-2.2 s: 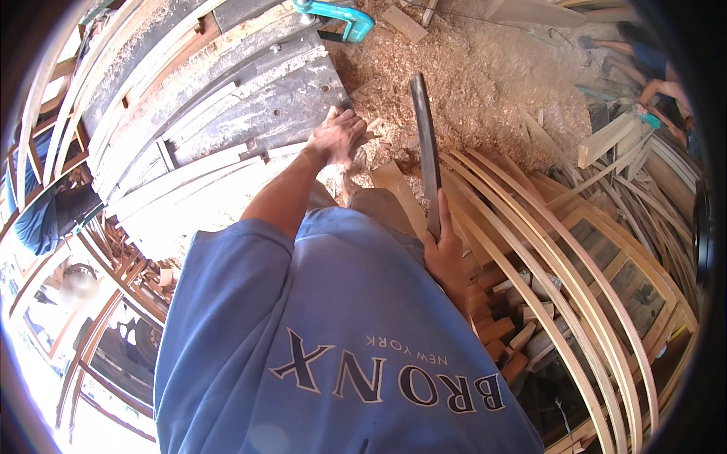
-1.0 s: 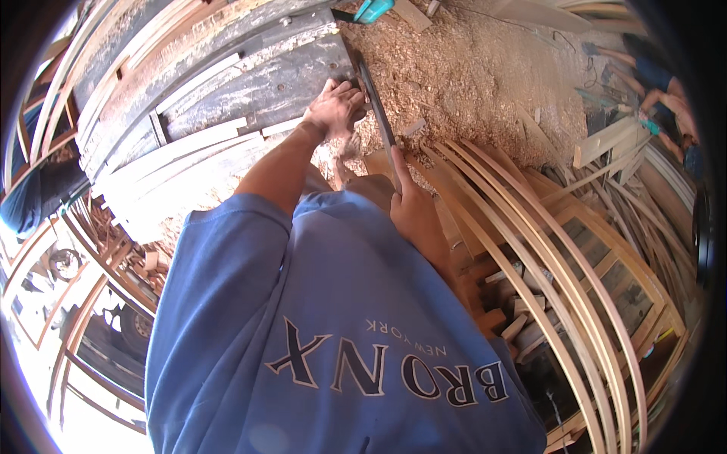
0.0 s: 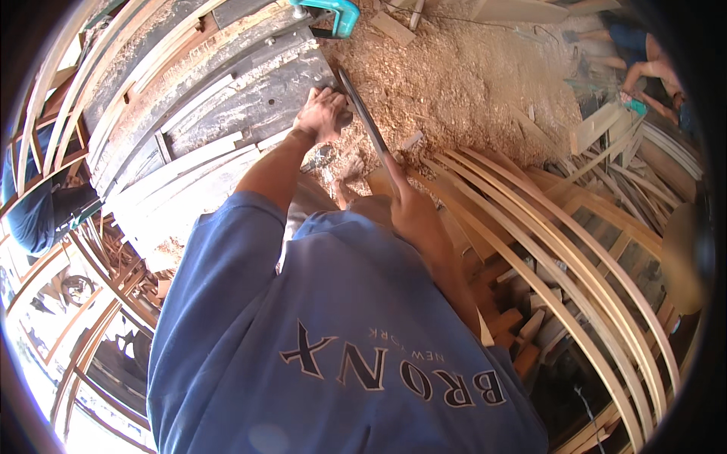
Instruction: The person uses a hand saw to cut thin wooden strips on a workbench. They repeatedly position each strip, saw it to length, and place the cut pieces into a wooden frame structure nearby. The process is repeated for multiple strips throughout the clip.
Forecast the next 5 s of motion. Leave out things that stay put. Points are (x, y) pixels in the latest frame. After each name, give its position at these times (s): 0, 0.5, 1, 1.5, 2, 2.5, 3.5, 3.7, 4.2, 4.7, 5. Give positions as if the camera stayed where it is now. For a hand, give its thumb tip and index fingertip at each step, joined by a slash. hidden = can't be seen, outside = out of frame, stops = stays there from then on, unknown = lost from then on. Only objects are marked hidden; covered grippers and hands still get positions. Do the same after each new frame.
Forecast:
dark hand saw: (366, 120) (409, 129) (321, 98) (249, 110) stops
short thin wooden strip: (282, 136) (285, 137) (215, 206) (159, 145) (169, 57) (156, 56) (156, 56) hidden hidden hidden hidden
short thin wooden strip: (198, 101) (198, 101) (198, 101) (198, 101) (198, 101) (198, 101) (162, 74) (164, 59) (177, 59) stops
left hand: (339, 123)/(337, 104) (341, 127)/(357, 103) (222, 200)/(205, 198) (133, 176)/(140, 180) (145, 86)/(150, 87) (141, 119)/(138, 107) (138, 109)/(139, 106) (143, 84)/(144, 84) (155, 78)/(157, 81) (146, 90)/(146, 87) (126, 206)/(124, 197)
right hand: (407, 212)/(396, 168) (424, 199)/(438, 166) (381, 133)/(380, 114) (216, 109)/(218, 92) (210, 25)/(219, 21) (243, 31)/(240, 22) (210, 45)/(208, 36) (206, 29)/(205, 20) (212, 32)/(224, 16) (232, 21)/(238, 6) (186, 55)/(179, 45)

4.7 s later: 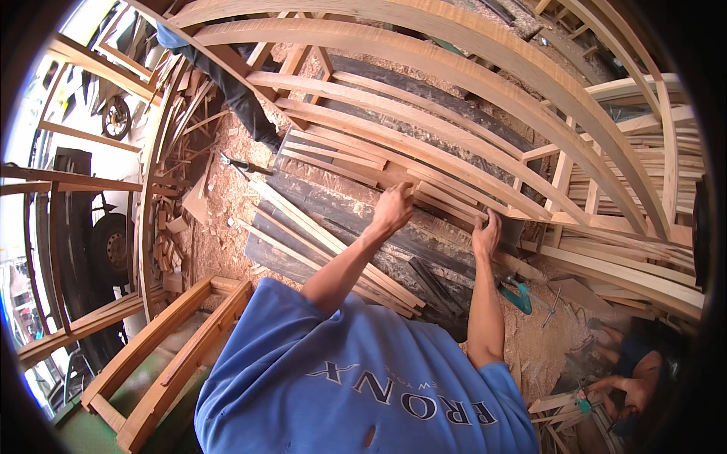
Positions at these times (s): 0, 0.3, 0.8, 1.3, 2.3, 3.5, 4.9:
left hand: (411, 195)/(408, 185) (307, 240)/(314, 233) (305, 341)/(304, 340) (316, 329)/(316, 327) (339, 354)/(337, 352) (310, 350)/(310, 346) (346, 346)/(342, 341)
right hand: (479, 218)/(490, 211) (442, 200)/(447, 186) (443, 208)/(450, 185) (457, 205)/(460, 188) outside outside (405, 362)/(408, 348)

